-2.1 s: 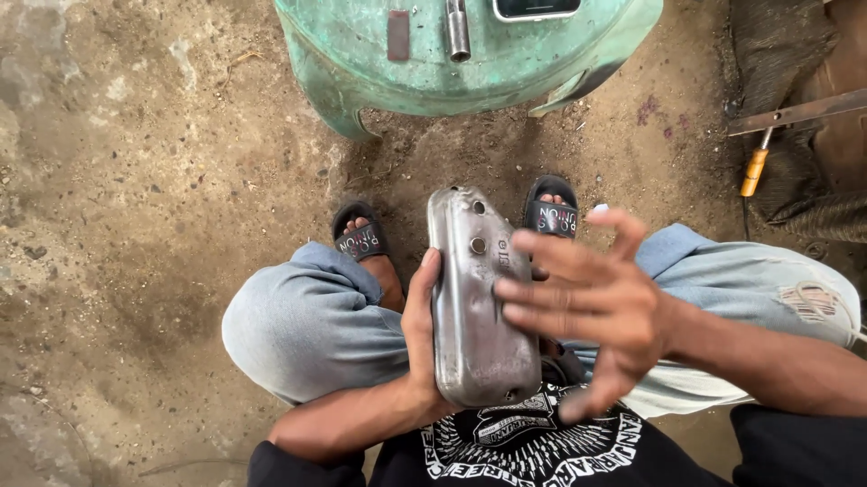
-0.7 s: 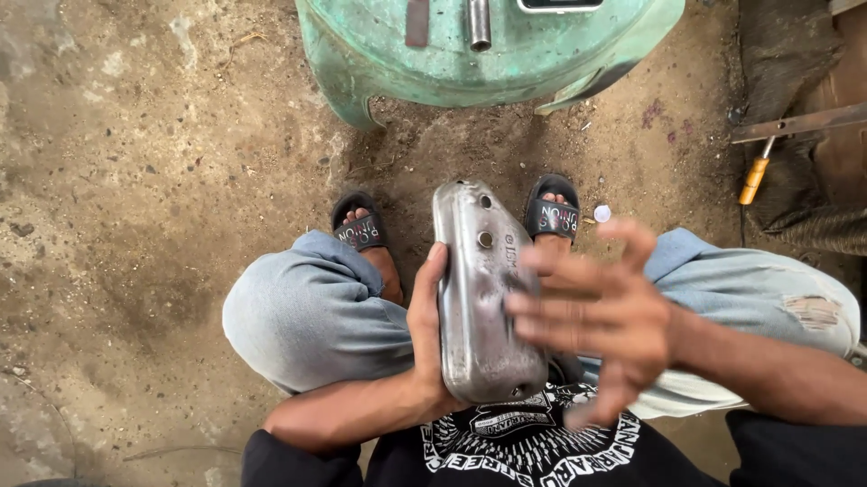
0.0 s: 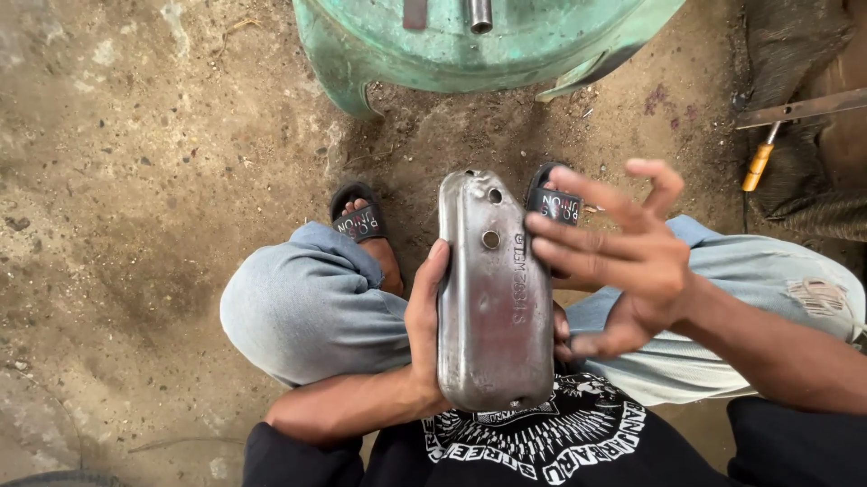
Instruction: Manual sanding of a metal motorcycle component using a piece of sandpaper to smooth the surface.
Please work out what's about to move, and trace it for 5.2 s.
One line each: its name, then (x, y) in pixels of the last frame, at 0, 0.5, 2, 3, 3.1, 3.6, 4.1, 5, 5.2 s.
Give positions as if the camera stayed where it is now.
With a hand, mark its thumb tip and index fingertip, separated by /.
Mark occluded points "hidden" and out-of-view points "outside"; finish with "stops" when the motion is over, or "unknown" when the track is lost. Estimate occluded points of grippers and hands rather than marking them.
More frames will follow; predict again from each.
silver metal motorcycle cover: (493, 292) (484, 287) (489, 284) (486, 277) stops
small folded piece of sandpaper: (534, 235) (523, 285) (516, 314) (507, 310) (506, 318) (505, 331) (505, 330) (505, 336) (506, 327)
left hand: (438, 243)/(542, 247) (429, 241)/(521, 224) (434, 241)/(520, 242) (435, 232)/(520, 222) (437, 232)/(527, 227) (440, 228)/(525, 218) (439, 229)/(528, 222) stops
right hand: (561, 343)/(528, 254) (582, 394)/(522, 303) (570, 413)/(517, 333) (557, 407)/(508, 327) (553, 401)/(510, 338) (559, 409)/(508, 347) (557, 407)/(506, 344) (541, 410)/(505, 347) (544, 405)/(506, 338)

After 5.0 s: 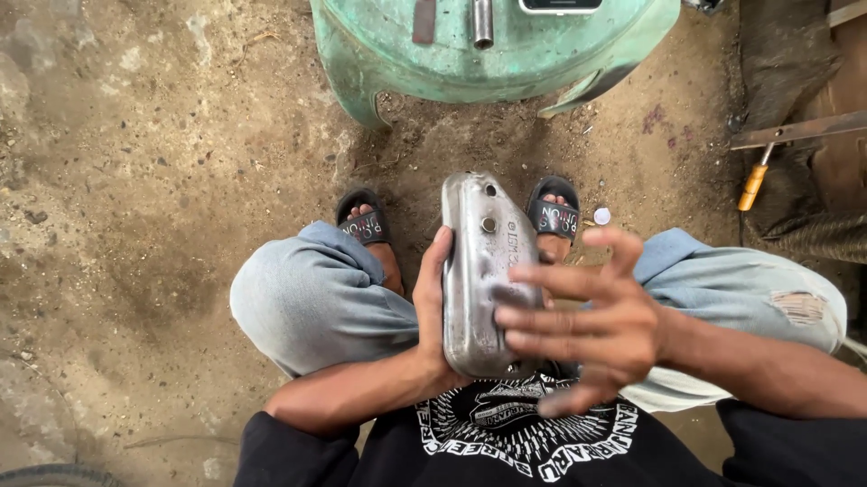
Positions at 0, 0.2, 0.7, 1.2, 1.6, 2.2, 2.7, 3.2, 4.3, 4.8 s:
small folded piece of sandpaper: (504, 333) (505, 324) (504, 341) (499, 364) (504, 316) (503, 352) (503, 333) (504, 331) (511, 296) (513, 298)
left hand: (441, 235)/(525, 232) (442, 234)/(526, 231) (445, 236)/(531, 231) (446, 231)/(540, 240) (444, 234)/(535, 232) (450, 234)/(543, 241) (443, 235)/(534, 240) (441, 236)/(534, 240) (449, 237)/(533, 233) (446, 238)/(529, 234)
right hand: (538, 405)/(504, 343) (541, 400)/(505, 334) (555, 420)/(505, 354) (553, 433)/(505, 370) (554, 400)/(507, 329) (556, 421)/(509, 362) (553, 405)/(506, 339) (552, 411)/(509, 342) (544, 367)/(516, 307) (556, 374)/(518, 307)

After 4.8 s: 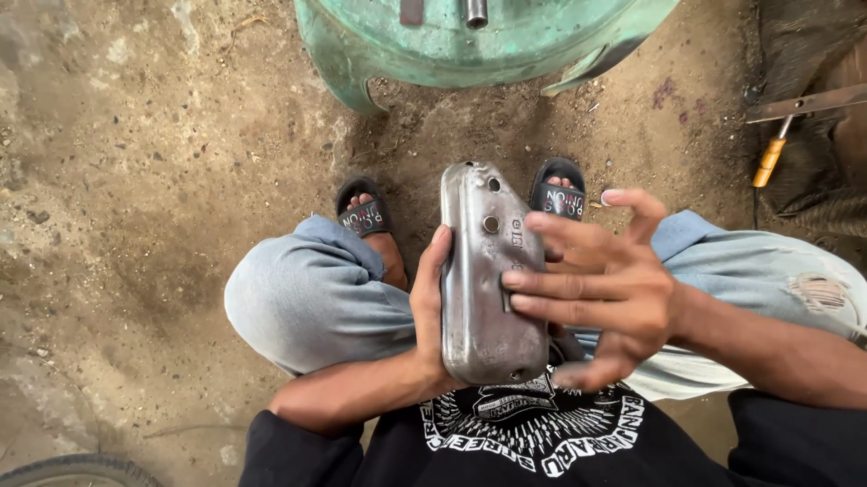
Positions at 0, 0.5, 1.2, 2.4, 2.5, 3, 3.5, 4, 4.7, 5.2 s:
small folded piece of sandpaper: (508, 295) (507, 311) (508, 297) (510, 283) (505, 311) (500, 318) (501, 321) (500, 327) (507, 289) (508, 281)
left hand: (439, 233)/(525, 226) (436, 233)/(525, 232) (438, 237)/(519, 229) (445, 239)/(519, 227) (438, 238)/(526, 238) (440, 235)/(532, 245) (438, 237)/(527, 248) (438, 236)/(531, 252) (447, 241)/(517, 224) (445, 241)/(516, 223)
right hand: (553, 372)/(513, 303) (548, 390)/(511, 319) (546, 375)/(512, 309) (539, 361)/(510, 296) (549, 402)/(505, 321) (558, 416)/(504, 329) (556, 414)/(505, 329) (560, 420)/(502, 339) (552, 383)/(510, 298) (550, 373)/(510, 293)

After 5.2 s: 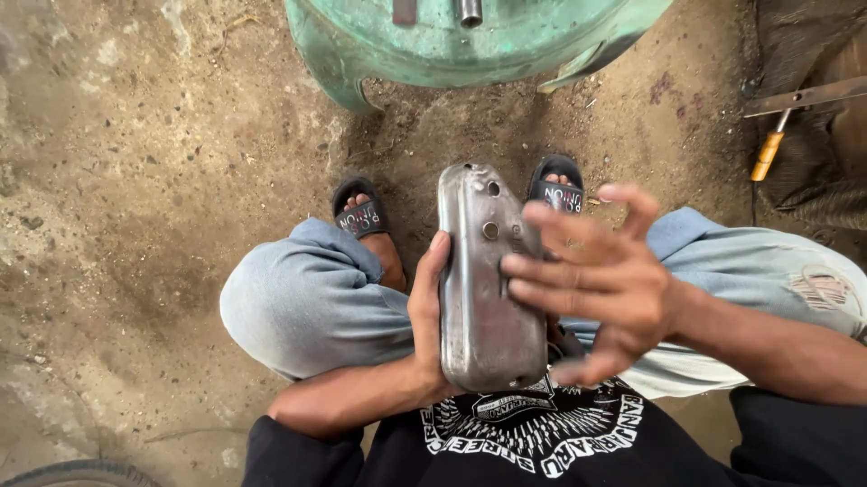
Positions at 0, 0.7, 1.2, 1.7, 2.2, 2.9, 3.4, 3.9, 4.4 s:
silver metal motorcycle cover: (490, 279) (492, 278) (492, 278) (494, 280) (495, 282) (498, 279) (503, 284) (510, 285) (512, 290)
small folded piece of sandpaper: (507, 280) (503, 297) (504, 286) (507, 283) (509, 291) (510, 271) (510, 288) (506, 313) (516, 296)
left hand: (442, 239)/(515, 220) (444, 238)/(514, 222) (443, 240)/(516, 224) (452, 241)/(504, 218) (449, 245)/(517, 226) (451, 238)/(540, 239) (466, 246)/(529, 231) (477, 248)/(544, 248) (481, 253)/(537, 250)
right hand: (549, 373)/(509, 292) (544, 383)/(506, 310) (545, 373)/(511, 299) (549, 373)/(511, 295) (555, 387)/(511, 303) (545, 366)/(517, 280) (558, 393)/(501, 297) (554, 409)/(508, 323) (557, 388)/(513, 305)

